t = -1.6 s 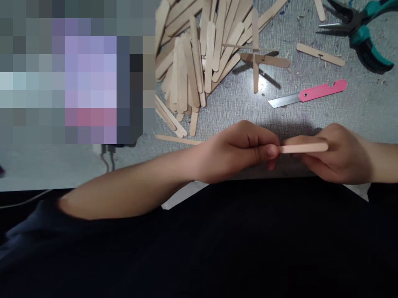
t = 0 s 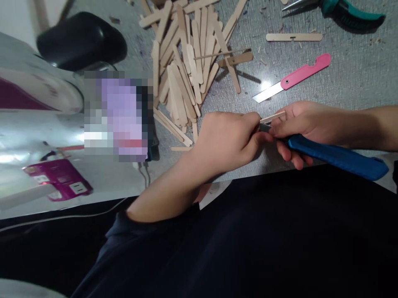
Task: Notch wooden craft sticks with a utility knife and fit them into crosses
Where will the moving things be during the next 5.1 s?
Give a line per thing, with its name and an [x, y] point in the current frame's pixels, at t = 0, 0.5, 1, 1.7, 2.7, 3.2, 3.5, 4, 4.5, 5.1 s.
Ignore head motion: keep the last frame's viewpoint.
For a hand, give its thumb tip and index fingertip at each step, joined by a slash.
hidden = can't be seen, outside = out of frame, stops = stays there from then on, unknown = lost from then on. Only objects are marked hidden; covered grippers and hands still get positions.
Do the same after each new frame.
wooden craft stick: [269, 118] [269, 117] [270, 116] [270, 113] [225, 72] [219, 62] [228, 72] [219, 61] [224, 71] [223, 70]
blue utility knife: [325, 153] [323, 160] [320, 163] [322, 154] outside [322, 116] [300, 89] [307, 58] [280, 81] [275, 84]
left hand: [261, 133]/[251, 141] [266, 130]/[253, 137] [267, 129]/[254, 133] [271, 129]/[254, 134] [215, 80]/[232, 118] [226, 79]/[238, 106] [238, 86]/[245, 102] [225, 75]/[236, 105] [238, 90]/[240, 108] [230, 84]/[245, 106]
right hand: [260, 140]/[276, 147] [254, 141]/[278, 145] [257, 141]/[278, 140] [257, 138]/[281, 139] [333, 61]/[383, 18] [273, 130]/[295, 114] [270, 120]/[291, 95] [287, 87]/[301, 73] [283, 110]/[266, 78] [281, 112]/[260, 77]

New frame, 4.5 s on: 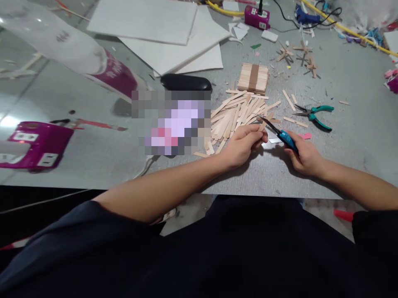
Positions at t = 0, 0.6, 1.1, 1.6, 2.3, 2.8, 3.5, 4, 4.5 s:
right hand: [283, 152]/[278, 134] [282, 153]/[275, 133] [283, 152]/[275, 131] [283, 151]/[275, 130] [287, 151]/[279, 134] [286, 154]/[280, 146] [288, 157]/[282, 147] [295, 154]/[285, 137] [296, 157]/[281, 138]

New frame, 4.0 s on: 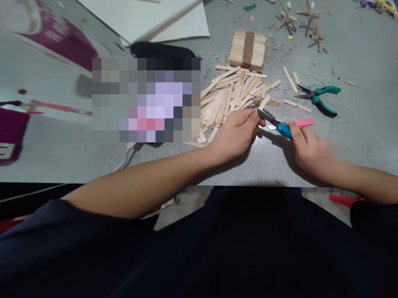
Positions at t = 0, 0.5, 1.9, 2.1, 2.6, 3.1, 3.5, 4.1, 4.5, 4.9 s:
wooden craft stick: [262, 105] [262, 104] [263, 108] [262, 109] [258, 117] [256, 121] [258, 118] [258, 119] stops
blue utility knife: [285, 130] [284, 130] [289, 132] [288, 133] [286, 135] [287, 135] [285, 136] [286, 137] [286, 136] [283, 139]
left hand: [264, 111]/[262, 128] [260, 112]/[259, 130] [256, 115]/[246, 129] [257, 117]/[247, 130] [253, 124]/[246, 136] [252, 126]/[243, 136] [251, 127]/[243, 138] stops
right hand: [296, 142]/[286, 123] [297, 145]/[281, 124] [289, 144]/[287, 142] [289, 146]/[289, 145] [287, 146]/[283, 139] [287, 147]/[281, 134] [286, 147]/[280, 136] [286, 147]/[280, 136] [284, 144]/[286, 144] [281, 148]/[286, 150]

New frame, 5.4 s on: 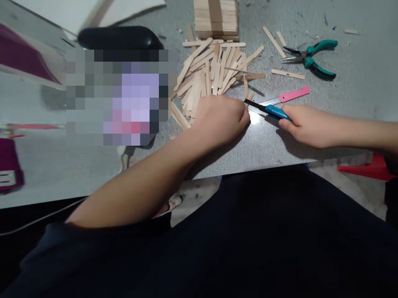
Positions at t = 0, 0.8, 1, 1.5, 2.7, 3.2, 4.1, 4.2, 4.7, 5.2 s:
wooden craft stick: [249, 99] [249, 99] [245, 87] [244, 86] [241, 95] [241, 90] stops
blue utility knife: [277, 113] [269, 109] [268, 101] [266, 95] [270, 116] [270, 118] [275, 110] [275, 112] stops
left hand: [245, 110]/[239, 120] [246, 109]/[237, 122] [244, 98]/[234, 115] [248, 90]/[246, 117] [237, 100]/[245, 120] [236, 95]/[238, 124] [237, 89]/[243, 119] [238, 91]/[241, 119] stops
right hand: [278, 123]/[281, 126] [268, 122]/[275, 124] [268, 113]/[278, 117] [265, 112]/[263, 106] [287, 130]/[263, 101] [285, 133]/[263, 106] [281, 121]/[262, 105] [280, 121]/[264, 109] [277, 111]/[271, 126] [278, 114]/[272, 126]

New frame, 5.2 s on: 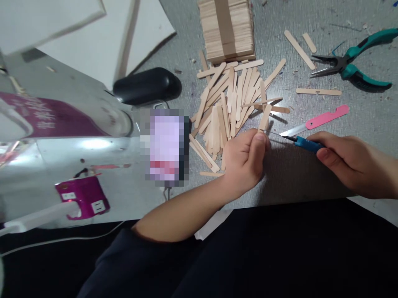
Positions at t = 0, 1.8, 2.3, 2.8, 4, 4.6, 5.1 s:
wooden craft stick: [264, 123] [285, 139] [271, 124] [265, 125] stops
left hand: [263, 130]/[265, 157] [277, 151]/[275, 158] [274, 134]/[278, 148] [270, 132]/[273, 154] [265, 128]/[271, 153] [272, 133]/[268, 160] [270, 133]/[269, 158]

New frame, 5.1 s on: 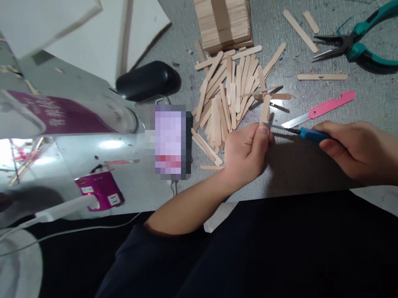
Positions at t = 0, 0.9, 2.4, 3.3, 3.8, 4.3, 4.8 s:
wooden craft stick: [264, 114] [263, 110] [269, 114] [268, 116] [264, 123] [266, 130] [267, 137]
blue utility knife: [313, 133] [314, 128] [311, 135] [313, 135] [317, 137] [319, 141] [320, 144]
left hand: [270, 122]/[271, 150] [271, 114]/[270, 140] [274, 129]/[254, 148] [273, 123]/[250, 142] [270, 127]/[246, 153] [267, 146]/[250, 158] [275, 153]/[256, 171]

